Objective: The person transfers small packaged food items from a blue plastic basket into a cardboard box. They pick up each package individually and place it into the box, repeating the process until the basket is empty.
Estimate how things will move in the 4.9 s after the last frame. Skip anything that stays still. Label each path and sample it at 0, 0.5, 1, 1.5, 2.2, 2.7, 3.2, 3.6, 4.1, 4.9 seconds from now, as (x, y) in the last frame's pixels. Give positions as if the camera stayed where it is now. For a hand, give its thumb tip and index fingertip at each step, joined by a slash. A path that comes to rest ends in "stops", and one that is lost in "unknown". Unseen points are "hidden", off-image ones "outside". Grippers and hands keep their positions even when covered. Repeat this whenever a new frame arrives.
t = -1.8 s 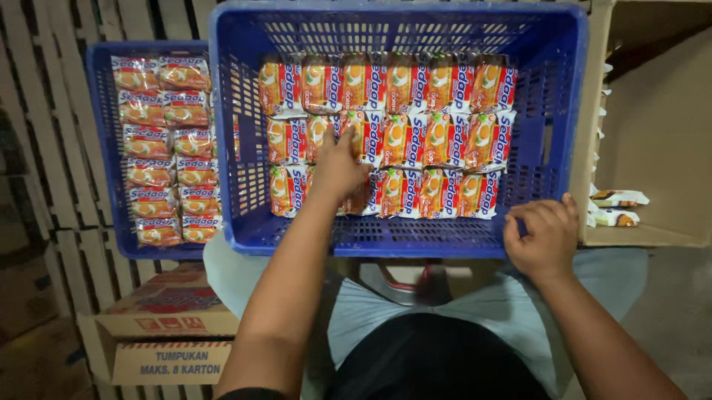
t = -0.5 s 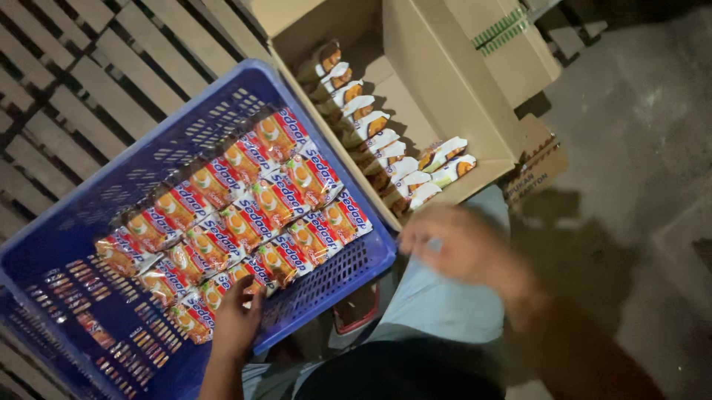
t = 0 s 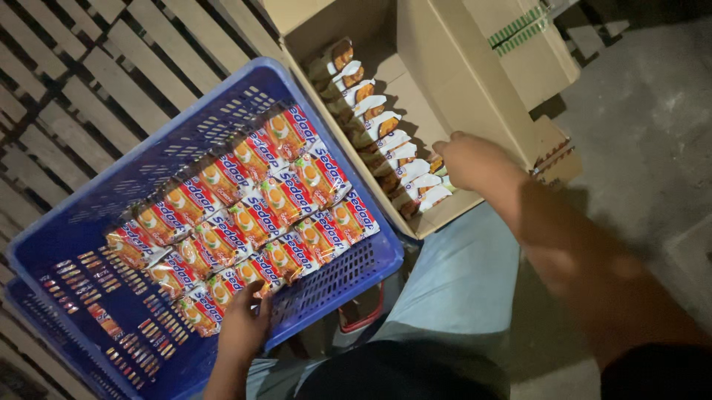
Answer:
Sedaap instant noodle packet: (438, 162) (450, 138) (337, 294) (274, 324) (189, 294) (196, 260) (207, 249) (188, 265) stops
left hand: (269, 294)/(264, 284) (273, 315)/(270, 299) (299, 393)/(285, 317) (265, 375)/(243, 351) (168, 324)/(145, 308) (181, 290)/(166, 278) (197, 282)/(159, 257) (170, 293)/(126, 272) (271, 321)/(262, 306) (275, 317)/(274, 302)
right hand: (466, 164)/(437, 157) (484, 180)/(459, 144) (380, 351)/(356, 342) (316, 366)/(297, 367) (348, 244)/(348, 220) (353, 245)/(349, 229) (348, 244)/(346, 231) (346, 243)/(345, 228) (340, 248)/(337, 237) (483, 215)/(477, 205)

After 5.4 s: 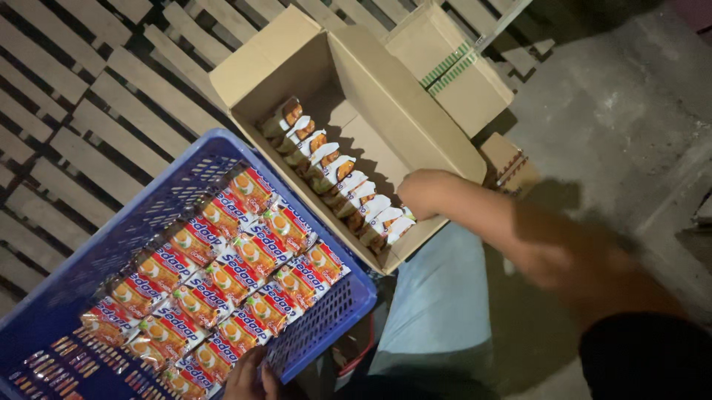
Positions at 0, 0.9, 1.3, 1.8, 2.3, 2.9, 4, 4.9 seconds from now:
Sedaap instant noodle packet: (407, 211) (367, 245) (286, 378) (281, 369) (175, 396) (132, 357) (141, 348) (132, 352)
left hand: (265, 367)/(264, 347) (268, 368)/(271, 356) (293, 399)/(266, 357) outside/(249, 369) outside (142, 364)/(124, 370) (164, 375)/(147, 336) (167, 370)/(137, 335)
right hand: (418, 208)/(418, 208) (416, 270)/(407, 271) outside outside/(300, 384) (313, 315)/(313, 292) (326, 303)/(327, 292) (325, 308)/(324, 295) (322, 310)/(321, 297)

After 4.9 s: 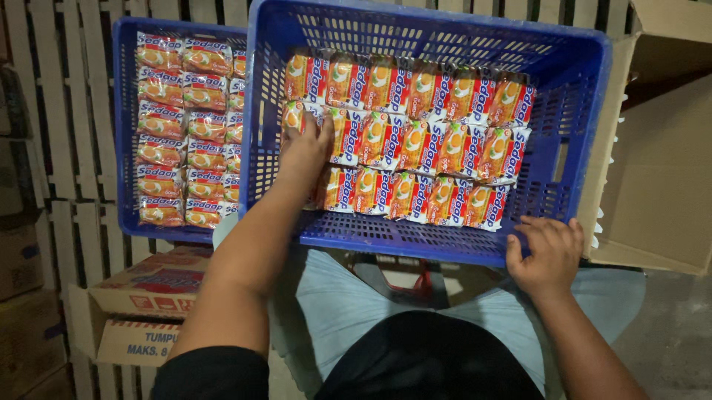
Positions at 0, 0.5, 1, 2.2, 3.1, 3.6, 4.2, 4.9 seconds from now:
Sedaap instant noodle packet: (625, 83) (625, 83) (625, 83) (625, 83) (700, 113) (604, 229) (531, 250) (452, 213)
left hand: (310, 159)/(326, 113) (314, 145)/(315, 126) (436, 239)/(429, 204) (400, 238)/(394, 225) (433, 237)/(420, 226) (484, 257)/(491, 228) (544, 275)/(532, 246) (446, 225)/(437, 202)
right hand: (513, 237)/(517, 228) (511, 236)/(519, 231) (513, 238)/(524, 230) (680, 98)/(659, 115) outside (676, 284)/(684, 252) (546, 300)/(580, 256) (557, 278)/(552, 278)

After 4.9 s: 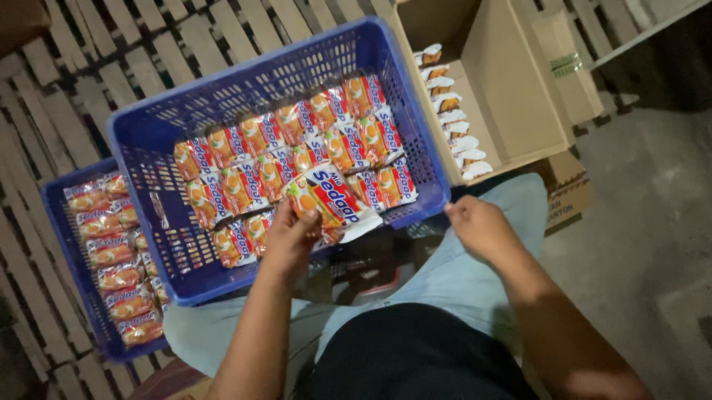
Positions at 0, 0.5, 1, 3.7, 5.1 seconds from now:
Sedaap instant noodle packet: (332, 203) (372, 187) (391, 185) stops
Sedaap instant noodle packet: (428, 56) (428, 56) (428, 56) (427, 48) (413, 211)
left hand: (312, 214)/(306, 201) (362, 185)/(356, 184) (374, 193)/(366, 187) (309, 256)/(304, 243) (386, 254)/(370, 202)
right hand: (449, 212)/(452, 214) (443, 210)/(446, 223) (447, 213)/(449, 224) (445, 54)/(441, 46) (447, 242)/(442, 246)

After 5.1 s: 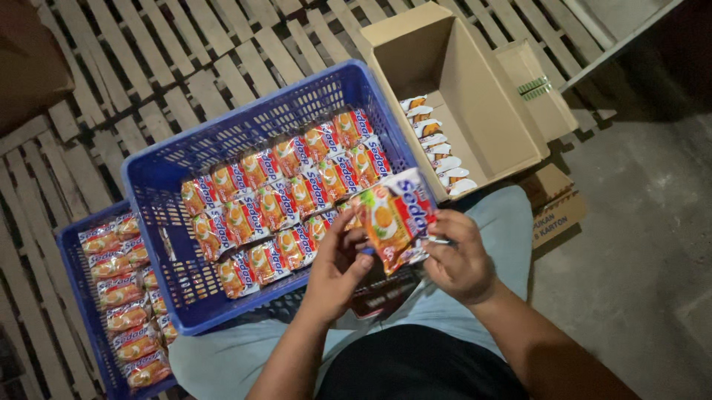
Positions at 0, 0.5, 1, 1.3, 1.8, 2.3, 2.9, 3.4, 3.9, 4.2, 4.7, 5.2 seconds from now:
Sedaap instant noodle packet: (395, 219) (343, 239) (329, 222) (353, 218) stops
Sedaap instant noodle packet: (413, 103) (413, 103) (413, 103) (413, 103) (413, 103) (413, 103) (413, 103) (413, 103) (413, 103) (413, 103) (408, 95) (439, 88)
left hand: (371, 259)/(354, 214) (332, 253)/(320, 230) (318, 224)/(308, 213) (347, 225)/(340, 213) (342, 223)/(336, 214) (344, 215)/(338, 206) (324, 236)/(321, 223) (329, 239)/(324, 234) (307, 245)/(308, 237) (306, 260)/(302, 253) (310, 265)/(304, 254) (313, 260)/(311, 259)
right hand: (426, 244)/(421, 247) (406, 199)/(410, 190) (399, 177)/(393, 171) (397, 177)/(390, 171) (392, 177)/(389, 172) (392, 175)/(389, 172) (392, 180)/(392, 173) (385, 185)/(390, 177) (399, 178)/(394, 175) (422, 114)/(419, 117) (411, 102)/(405, 98) (458, 120)/(461, 105)

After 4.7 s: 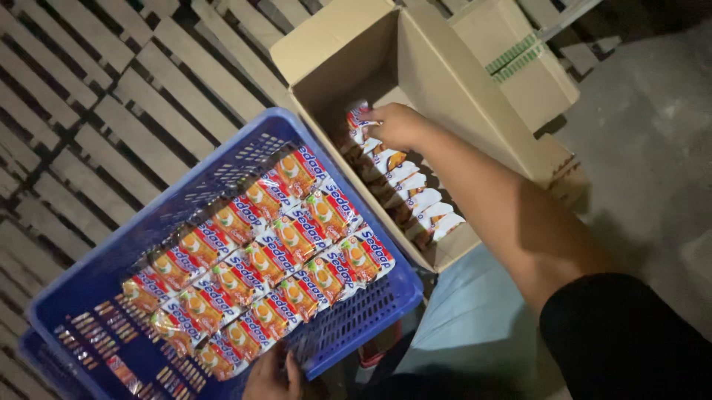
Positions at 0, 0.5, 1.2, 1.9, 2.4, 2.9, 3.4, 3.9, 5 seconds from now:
Sedaap instant noodle packet: (359, 120) (394, 149) (357, 350) (273, 380) (261, 334) (291, 303) (297, 299) stops
left hand: (291, 359)/(281, 344) (291, 362)/(289, 357) (344, 397)/(322, 346) outside/(261, 383) (258, 354)/(247, 330) (284, 327)/(274, 312) (291, 325)/(280, 297) (282, 347)/(268, 333) (288, 340)/(279, 329)
right hand: (365, 132)/(357, 122) (429, 184)/(429, 167) (394, 383)/(399, 353) (370, 328)/(358, 304) (365, 290)/(364, 279) (368, 287)/(370, 280) (369, 285)/(373, 281) (369, 293)/(371, 288) (367, 322)/(368, 305)

